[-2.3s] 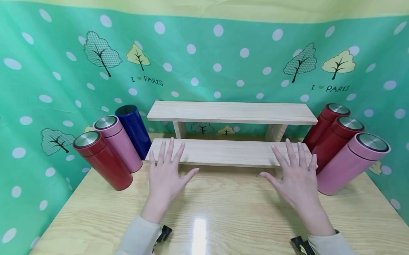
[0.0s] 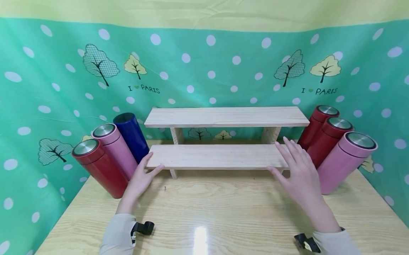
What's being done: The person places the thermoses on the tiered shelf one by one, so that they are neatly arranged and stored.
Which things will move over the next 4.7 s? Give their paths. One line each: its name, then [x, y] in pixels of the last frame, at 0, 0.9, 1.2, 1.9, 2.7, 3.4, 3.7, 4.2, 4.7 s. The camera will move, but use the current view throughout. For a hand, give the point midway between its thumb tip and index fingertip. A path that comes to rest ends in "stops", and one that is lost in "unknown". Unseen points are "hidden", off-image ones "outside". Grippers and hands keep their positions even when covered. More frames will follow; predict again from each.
right hand: [272, 155] [327, 146] [353, 145] [381, 150] [356, 161] [344, 161] [344, 161] [348, 166] [351, 162]

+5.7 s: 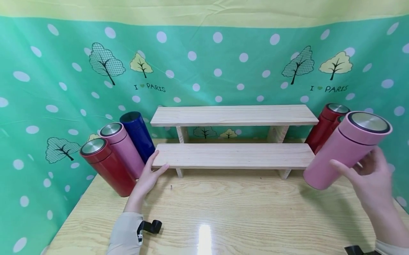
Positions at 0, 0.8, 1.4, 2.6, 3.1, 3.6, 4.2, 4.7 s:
pink thermos: [345, 150] [320, 139] [310, 130] [302, 93] [292, 83] [286, 78] [281, 78] [279, 78]
right hand: [344, 149] [323, 138] [311, 127] [305, 86] [294, 75] [288, 67] [283, 67] [281, 68]

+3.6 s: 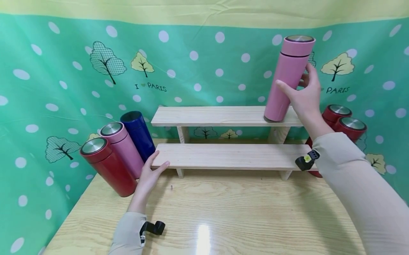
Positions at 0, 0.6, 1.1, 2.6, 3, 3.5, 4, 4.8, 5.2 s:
red thermos: [346, 132] [346, 132] [346, 132] [346, 132] [346, 132] [346, 132] [346, 132] [346, 132] [327, 146]
right hand: [291, 68] [286, 67] [284, 68] [322, 109] [341, 127] [355, 151] [355, 158] [343, 149] [339, 146]

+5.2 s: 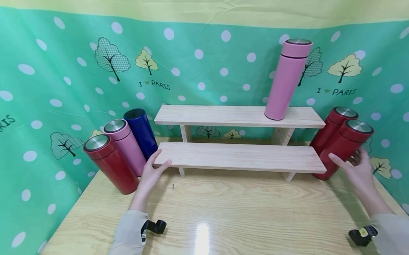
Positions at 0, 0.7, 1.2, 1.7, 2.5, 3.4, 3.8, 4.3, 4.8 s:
red thermos: [343, 149] [345, 149] [346, 150] [354, 150] [373, 139] [354, 134] [337, 130] [315, 120] [293, 112]
right hand: [344, 149] [343, 149] [344, 149] [352, 148] [371, 140] [342, 131] [325, 127] [306, 120] [286, 111]

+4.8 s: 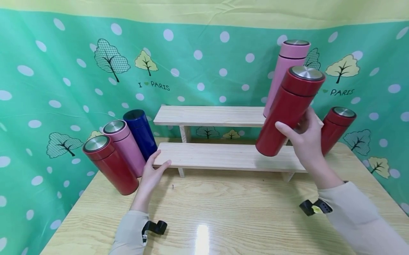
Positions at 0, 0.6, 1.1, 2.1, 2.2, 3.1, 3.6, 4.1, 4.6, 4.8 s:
red thermos: [289, 111] [269, 98] [258, 86] [243, 79] stops
right hand: [284, 111] [265, 96] [255, 83] [241, 73] [241, 73] [241, 74] [241, 75] [245, 74] [258, 76] [267, 80]

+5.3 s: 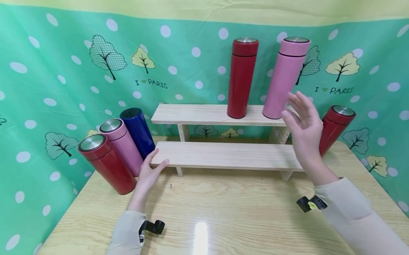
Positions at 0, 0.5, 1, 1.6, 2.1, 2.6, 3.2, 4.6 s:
right hand: [290, 101] [313, 126] [334, 140] [347, 141] [345, 137] [337, 135] [330, 133] [336, 134]

